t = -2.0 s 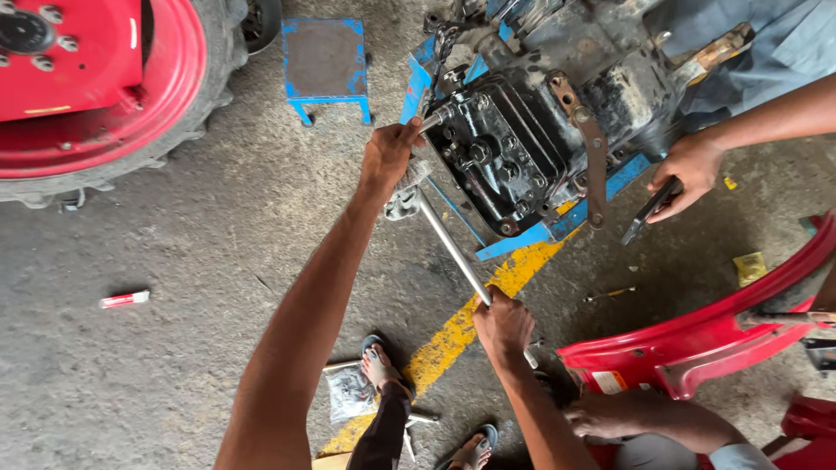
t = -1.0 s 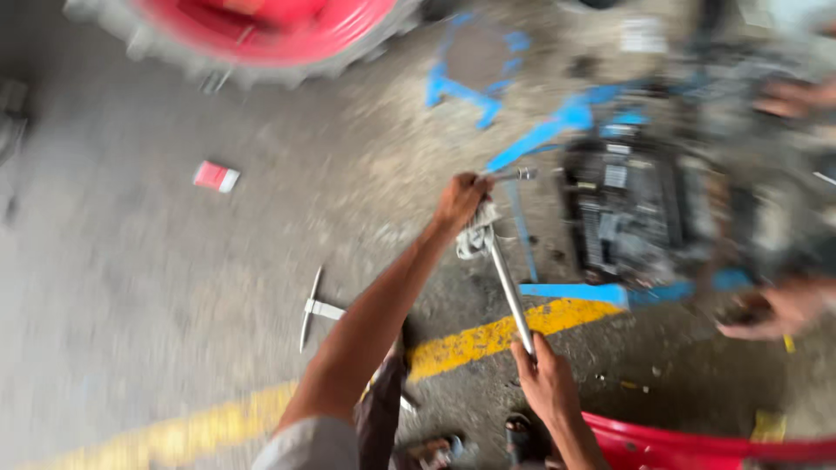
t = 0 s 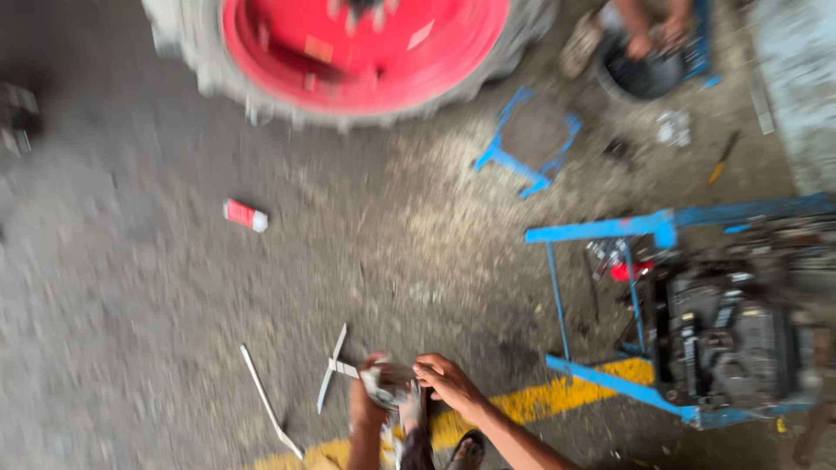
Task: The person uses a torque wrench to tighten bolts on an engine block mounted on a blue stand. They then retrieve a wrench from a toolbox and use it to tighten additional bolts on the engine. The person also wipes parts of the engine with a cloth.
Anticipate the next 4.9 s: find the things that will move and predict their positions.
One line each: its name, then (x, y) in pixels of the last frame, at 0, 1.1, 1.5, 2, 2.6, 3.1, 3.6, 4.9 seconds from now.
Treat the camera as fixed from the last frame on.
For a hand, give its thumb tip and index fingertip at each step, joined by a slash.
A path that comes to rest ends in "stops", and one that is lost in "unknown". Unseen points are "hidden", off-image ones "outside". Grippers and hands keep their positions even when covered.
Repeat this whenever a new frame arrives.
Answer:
dirty grey cloth: (388, 384) (532, 1) outside outside outside outside outside outside
left hand: (367, 367)/(384, 357) outside outside outside outside outside outside outside
right hand: (422, 366)/(422, 365) outside outside outside outside outside outside outside

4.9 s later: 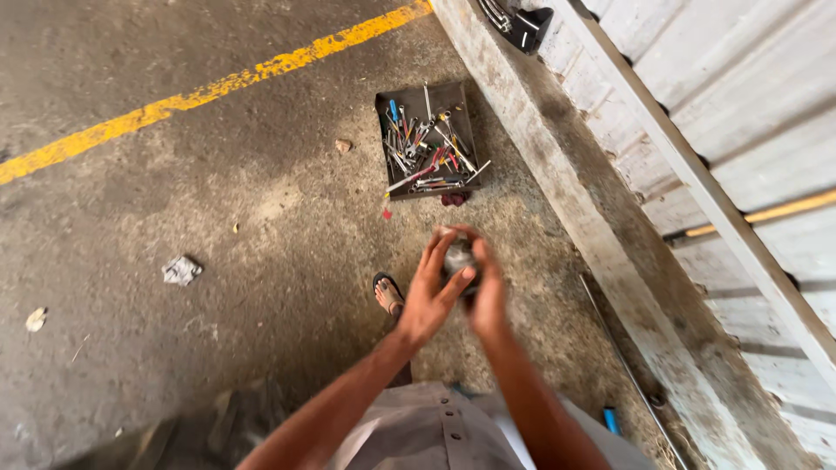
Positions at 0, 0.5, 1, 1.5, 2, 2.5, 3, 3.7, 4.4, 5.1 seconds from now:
dirty grey cloth: (458, 258) (438, 176) (372, 148) (390, 168) (388, 167) (394, 167) stops
red-handled pliers: (441, 158) (441, 158) (441, 158) (441, 158) (441, 158) (441, 158) (454, 160) (420, 163) (417, 147) (417, 147)
ring spanner with yellow band: hidden hidden (422, 131) (422, 131) (422, 131) (424, 147) (396, 130) stops
left hand: (463, 271)/(446, 238) (440, 172)/(445, 171) (374, 147)/(377, 145) (388, 162)/(394, 163) (388, 159)/(394, 163) (394, 160)/(399, 163) (398, 160)/(402, 165) stops
right hand: (482, 249)/(462, 235) (460, 131)/(459, 134) (417, 156)/(412, 165) (420, 174)/(422, 177) (424, 178)/(423, 177) (415, 180)/(425, 179) (444, 178)/(447, 177) (426, 187)/(426, 184) (445, 163)/(445, 162) (442, 163)/(447, 166)

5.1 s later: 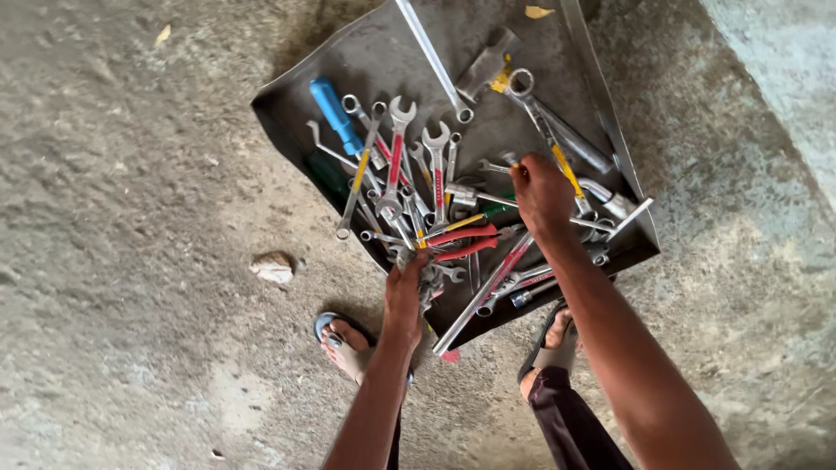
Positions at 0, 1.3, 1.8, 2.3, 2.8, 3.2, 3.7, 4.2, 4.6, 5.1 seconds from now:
dirty grey cloth: (426, 283) outside outside outside outside outside outside outside outside outside
small open-ended spanner with yellow band: (503, 166) (686, 432) outside outside outside outside outside outside outside outside
left hand: (420, 254)/(431, 256) outside outside outside outside outside outside outside outside outside
right hand: (511, 166)/(524, 166) outside/(596, 440) outside outside outside outside outside outside outside outside

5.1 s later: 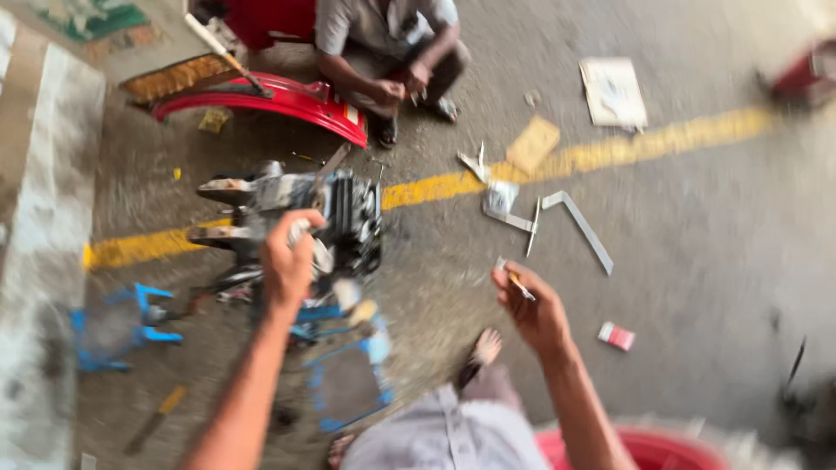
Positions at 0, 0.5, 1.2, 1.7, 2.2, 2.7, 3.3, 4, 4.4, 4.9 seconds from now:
small open-ended spanner with yellow band: (516, 281) (575, 77) outside outside outside outside outside outside stops
left hand: (307, 236)/(320, 221) outside outside outside outside outside outside outside outside outside
right hand: (526, 279)/(512, 268) (579, 76)/(565, 85) outside outside outside outside outside outside outside outside

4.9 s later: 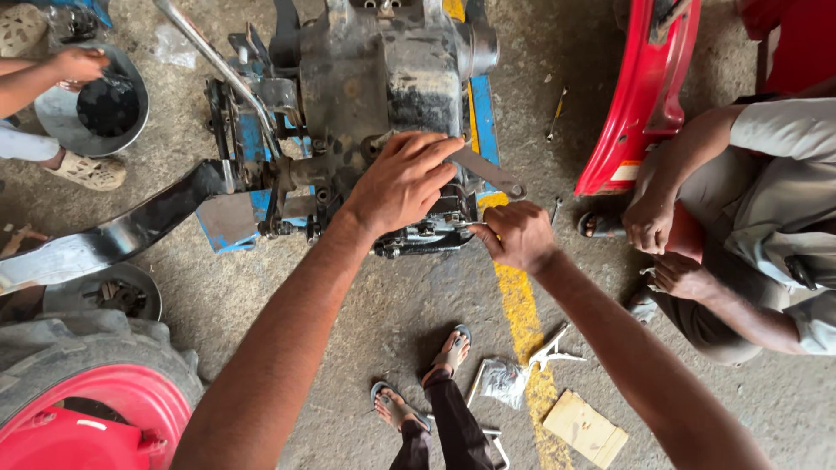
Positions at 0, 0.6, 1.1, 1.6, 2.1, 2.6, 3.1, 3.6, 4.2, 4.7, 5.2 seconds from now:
small open-ended spanner with yellow band: (470, 226) (456, 217) (450, 211) (454, 237) (385, 229) (369, 201) (365, 202) (372, 198) hidden hidden hidden
left hand: (437, 189)/(448, 172) (430, 185)/(439, 167) (429, 177)/(439, 163) (432, 164)/(443, 150) (396, 142)/(413, 122) (385, 144)/(414, 128) (387, 143)/(416, 121) (392, 155)/(426, 125) (391, 161)/(428, 129) (392, 157)/(429, 125) (390, 165)/(423, 132)
right hand: (468, 226)/(497, 234) (460, 222)/(489, 225) (448, 216)/(470, 216) (457, 248)/(467, 252) (383, 240)/(370, 235) (377, 206)/(365, 209) (374, 204)/(363, 205) (381, 201)/(364, 198) (387, 191)/(373, 170) (389, 192)/(377, 172) (385, 200)/(374, 176)

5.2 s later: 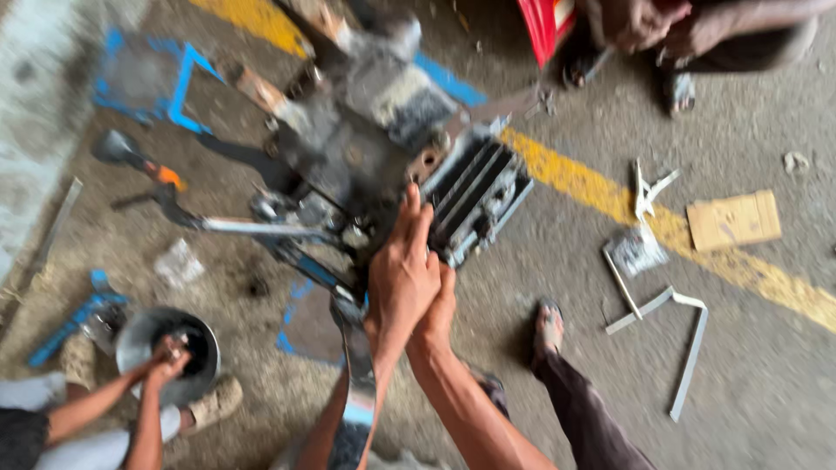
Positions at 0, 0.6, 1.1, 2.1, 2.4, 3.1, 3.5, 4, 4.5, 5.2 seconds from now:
dirty grey cloth: hidden (440, 290) (491, 345) (516, 327) (535, 364) (531, 325) (497, 255) (538, 235) (470, 281) (469, 279)
small open-ended spanner with yellow band: hidden (456, 328) (575, 291) (589, 298) (590, 289) (483, 369) (412, 268) (423, 243) (443, 232) (438, 235)
left hand: (427, 249)/(427, 204) (432, 298)/(431, 267) (464, 333)/(446, 320) (484, 296)/(451, 289) (501, 342)/(504, 340) (470, 351)/(510, 348) (418, 258)/(413, 247) (430, 242)/(424, 248) (445, 240)/(429, 213) (440, 242)/(421, 212)
right hand: (449, 267)/(424, 256) (462, 338)/(456, 347) (576, 303)/(572, 290) (599, 296)/(592, 299) (602, 288)/(596, 288) (533, 335)/(534, 301) (490, 261)/(491, 253) (538, 228)/(542, 221) (463, 295)/(460, 293) (473, 314)/(466, 291)

